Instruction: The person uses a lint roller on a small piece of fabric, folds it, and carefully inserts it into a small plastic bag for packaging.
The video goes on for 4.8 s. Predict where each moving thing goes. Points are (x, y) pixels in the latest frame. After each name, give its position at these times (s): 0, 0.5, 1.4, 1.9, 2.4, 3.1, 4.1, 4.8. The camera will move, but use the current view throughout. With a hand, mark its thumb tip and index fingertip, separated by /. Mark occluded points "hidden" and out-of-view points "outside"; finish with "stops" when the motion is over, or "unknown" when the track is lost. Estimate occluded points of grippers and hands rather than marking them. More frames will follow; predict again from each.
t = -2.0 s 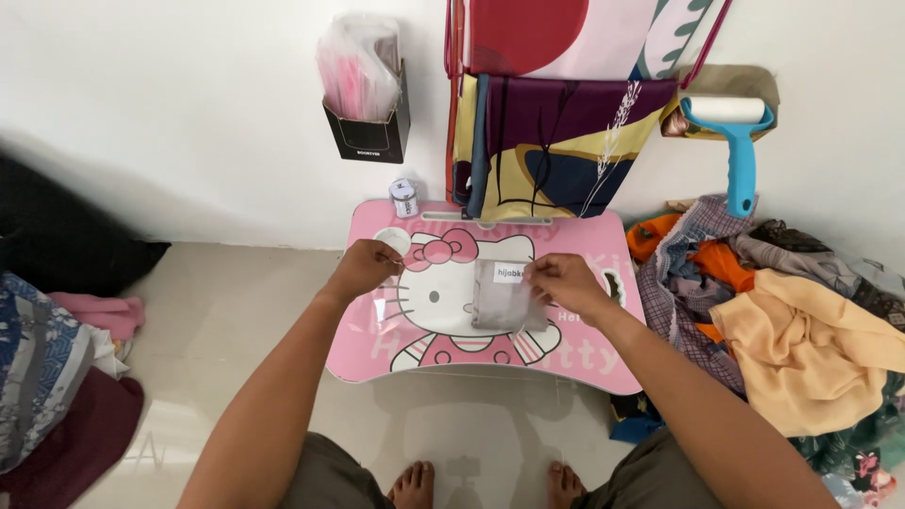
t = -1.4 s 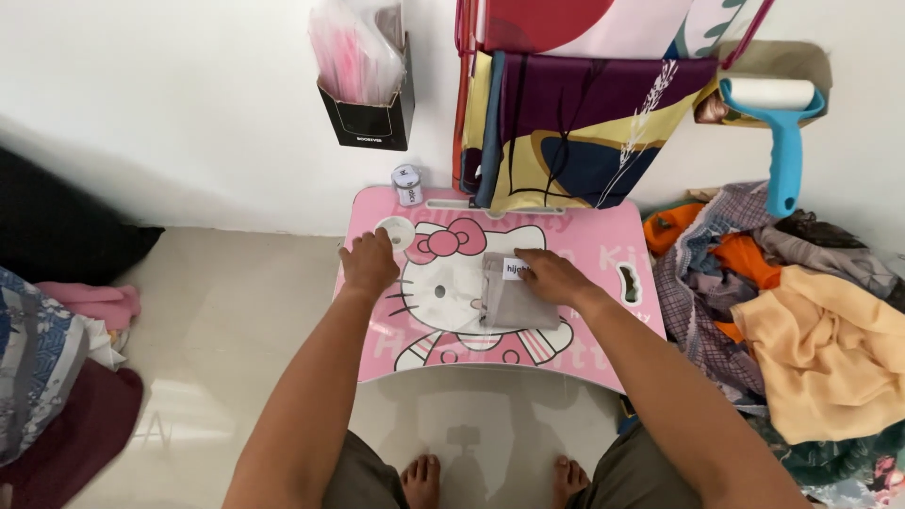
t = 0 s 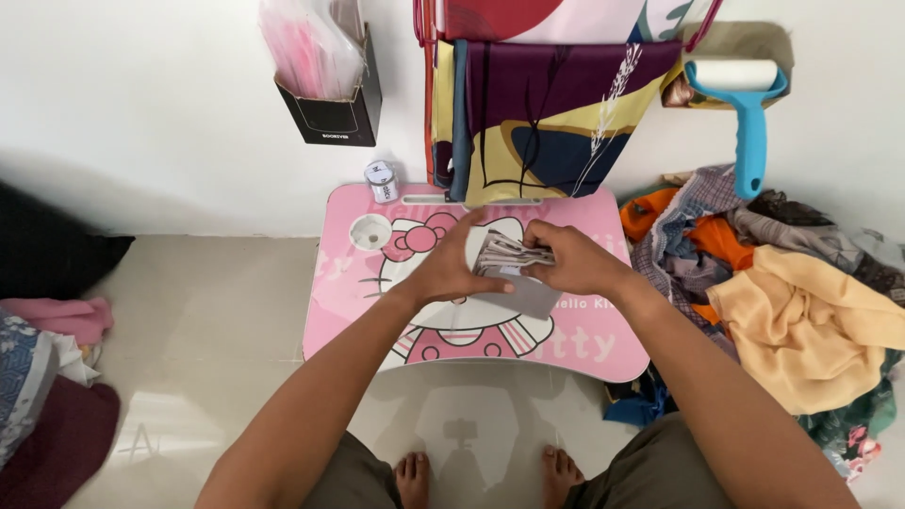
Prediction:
folded grey fabric: (515, 273) (511, 266) (506, 248) (498, 244) (492, 240) (492, 242) (485, 253) (499, 230)
white hijabku label: (509, 270) (515, 251) hidden hidden (499, 245) (494, 251) hidden hidden
left hand: (512, 291)/(483, 213) (503, 263)/(499, 237) (493, 242)/(490, 218) (478, 243)/(475, 220) (470, 235)/(468, 215) (459, 251)/(465, 223) (449, 245)/(462, 228) (474, 230)/(474, 219)
right hand: (529, 276)/(529, 251) (523, 252)/(546, 178) (510, 245)/(520, 221) (514, 244)/(517, 226) (517, 256)/(509, 216) (507, 253)/(512, 223) (521, 228)/(517, 235) (525, 216)/(540, 195)

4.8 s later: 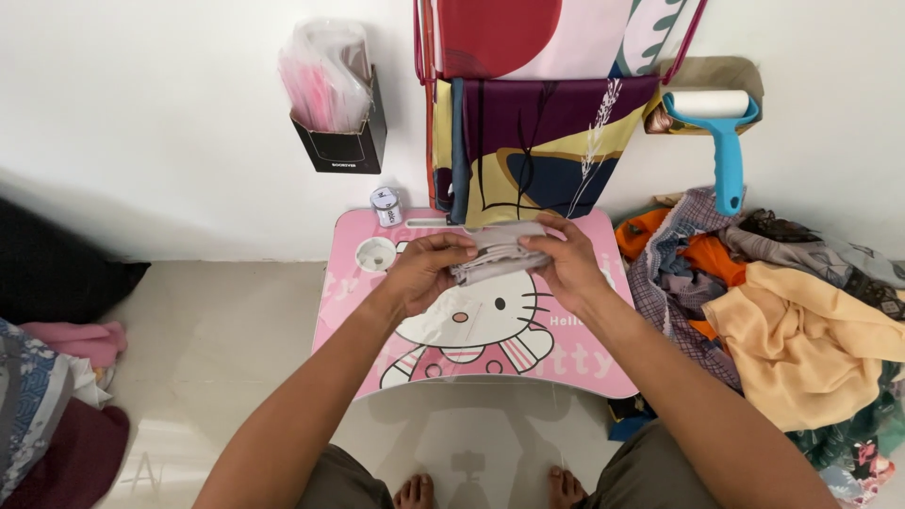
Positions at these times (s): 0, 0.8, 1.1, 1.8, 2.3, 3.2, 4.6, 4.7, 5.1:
folded grey fabric: (498, 252) (496, 234) (501, 234) (549, 251) (528, 270) (508, 282) (506, 316) (507, 309) (510, 258)
clear plastic bag: (450, 320) (450, 320) (450, 320) (455, 318) (457, 310) (457, 306) (482, 301) (488, 298) (457, 235)
left hand: (474, 252)/(474, 242) (498, 252)/(497, 243) (508, 263)/(494, 230) (438, 324)/(438, 305) (438, 283)/(442, 280) (458, 277)/(462, 258) (486, 329)/(499, 262) (486, 327)/(505, 255) (419, 228)/(398, 235)
right hand: (523, 238)/(537, 218) (500, 223)/(523, 192) (503, 236)/(535, 200) (547, 270)/(544, 216) (537, 293)/(513, 242) (532, 310)/(496, 271) (532, 336)/(512, 260) (524, 335)/(507, 263) (532, 288)/(525, 230)

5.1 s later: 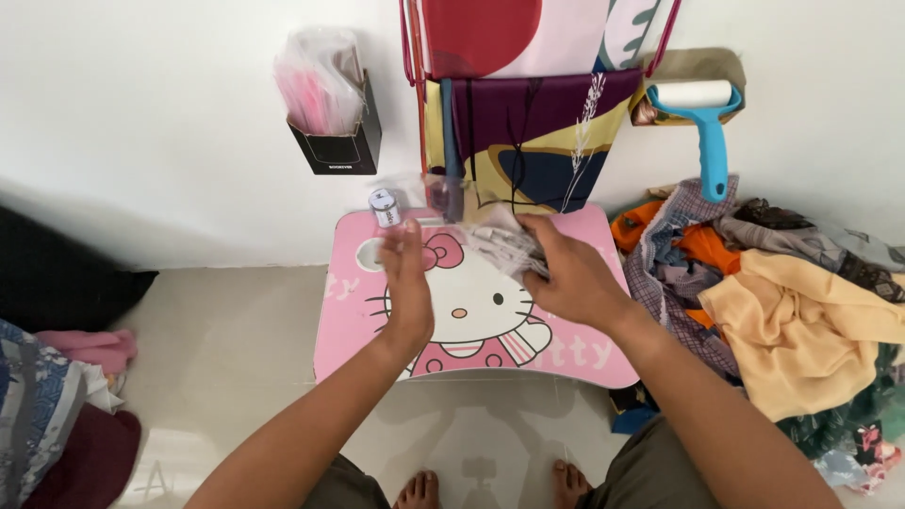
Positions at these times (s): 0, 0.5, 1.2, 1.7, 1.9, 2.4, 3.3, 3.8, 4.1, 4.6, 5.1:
folded grey fabric: (505, 247) (492, 260) (493, 257) (477, 226) (474, 217) (465, 219) (462, 230) (437, 223) (439, 221) (458, 233) (449, 233)
clear plastic bag: (441, 215) (456, 225) (444, 222) (444, 210) (448, 204) (459, 214) (459, 234) (453, 241) (455, 242) (476, 254) (465, 244)
white hijabku label: hidden hidden hidden hidden hidden hidden hidden (439, 214) (446, 212) (465, 224) (465, 231)
left hand: (415, 219)/(397, 228) (466, 232)/(475, 216) (476, 227)/(472, 214) (474, 224)/(469, 206) (486, 245)/(484, 223) (455, 222)/(467, 202) (418, 214)/(473, 195) (371, 207)/(426, 192) (369, 207)/(422, 192) (397, 220)/(442, 204) (398, 222)/(438, 206)
right hand: (527, 276)/(519, 220) (507, 286)/(532, 188) (498, 277)/(549, 178) (497, 264)/(582, 172) (498, 257)/(589, 172) (502, 256)/(573, 189) (500, 273)/(542, 192) (498, 292)/(507, 249) (500, 300)/(487, 283) (497, 278)/(488, 257) (498, 315)/(489, 233)

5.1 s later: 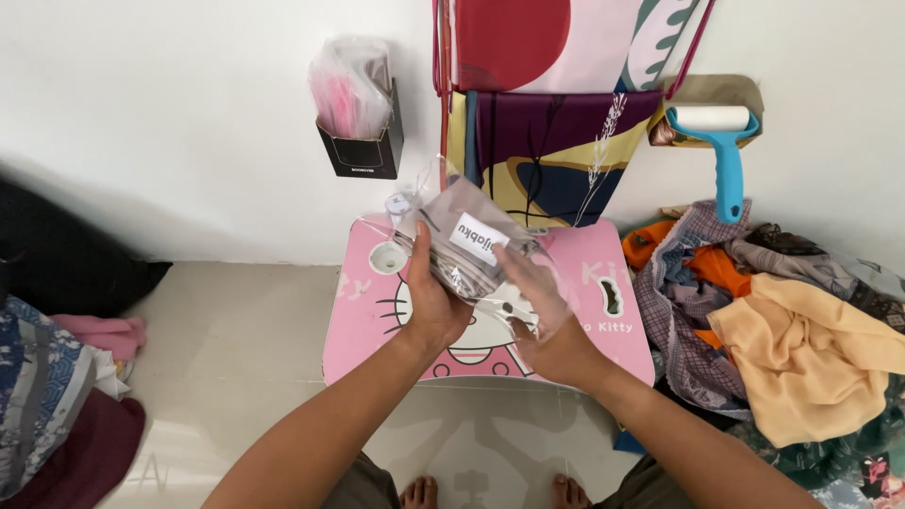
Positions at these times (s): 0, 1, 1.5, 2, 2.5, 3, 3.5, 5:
folded grey fabric: (464, 240) (481, 244) (492, 231) (493, 239) (491, 240) (490, 237) (486, 236) (464, 222)
clear plastic bag: (481, 252) (502, 270) (515, 267) (521, 282) (519, 282) (518, 281) (514, 281) (495, 225)
white hijabku label: (479, 239) (494, 242) (507, 234) (507, 240) (504, 242) (506, 236) (499, 236) (473, 220)
left hand: (413, 227)/(452, 213) (435, 221)/(482, 219) (483, 239)/(503, 244) (461, 226)/(500, 229) (446, 220)/(497, 222) (465, 228)/(501, 236) (464, 246)/(486, 238) (513, 275)/(501, 243)
right hand: (509, 324)/(504, 242) (506, 300)/(473, 257) (509, 289)/(489, 254) (500, 315)/(481, 269) (494, 315)/(472, 281) (526, 287)/(491, 250) (514, 314)/(487, 268) (514, 252)/(512, 261)

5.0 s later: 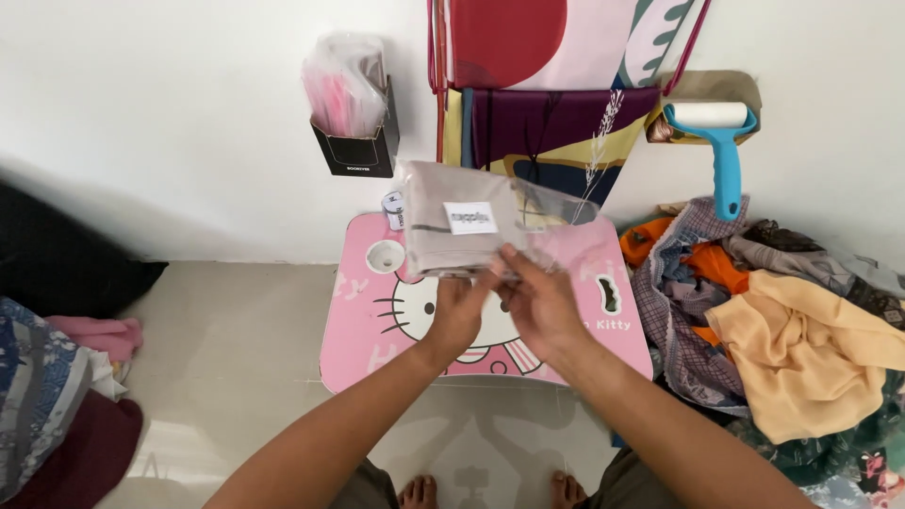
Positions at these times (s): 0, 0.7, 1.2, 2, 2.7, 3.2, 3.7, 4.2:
folded grey fabric: (461, 219) (495, 273) (502, 279) (502, 275) (496, 275) (494, 281) (492, 278) (494, 288)
clear plastic bag: (492, 222) (512, 217) (506, 220) (518, 232) (503, 227) (511, 243) (501, 235) (514, 251)
white hijabku label: (470, 218) (495, 276) (506, 290) (501, 296) (496, 292) (494, 300) (490, 295) (492, 304)
left hand: (510, 272)/(498, 240) (474, 249)/(471, 240) (458, 235)/(475, 261) (468, 239)/(477, 240) (453, 223)/(462, 233) (462, 236)/(469, 231) (446, 228)/(461, 231) (461, 237)/(478, 242)
right hand: (511, 249)/(509, 259) (529, 250)/(533, 228) (548, 229)/(537, 266) (550, 233)/(548, 219) (542, 236)/(544, 240) (559, 222)/(564, 230) (559, 235)/(560, 236) (581, 218)/(581, 224)

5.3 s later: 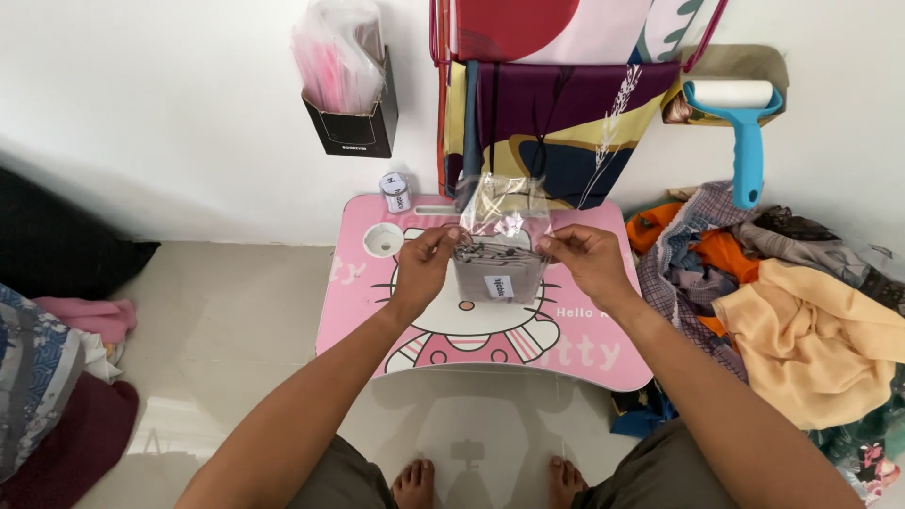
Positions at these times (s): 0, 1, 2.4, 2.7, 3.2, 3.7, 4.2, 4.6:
folded grey fabric: (499, 271) (499, 284) (502, 297) (501, 292) (498, 295) (491, 289) (490, 293) (491, 298)
clear plastic bag: (502, 240) (503, 255) (503, 248) (501, 244) (497, 249) (493, 248) (492, 252) (496, 258)
white hijabku label: (499, 287) (499, 299) (508, 302) (505, 299) (498, 301) (491, 297) (490, 302) (493, 308)
left hand: (455, 231)/(465, 233) (464, 251)/(464, 243) (491, 270)/(481, 252) (487, 257)/(485, 255) (481, 252)/(475, 258) (483, 268)/(478, 271) (478, 273)/(475, 263) (466, 276)/(461, 269)
right hand: (542, 241)/(545, 240) (540, 274)/(543, 257) (528, 253)/(534, 256) (525, 251)/(532, 254) (544, 245)/(543, 250) (531, 258)/(529, 258) (530, 265)/(533, 264) (534, 264)/(537, 270)

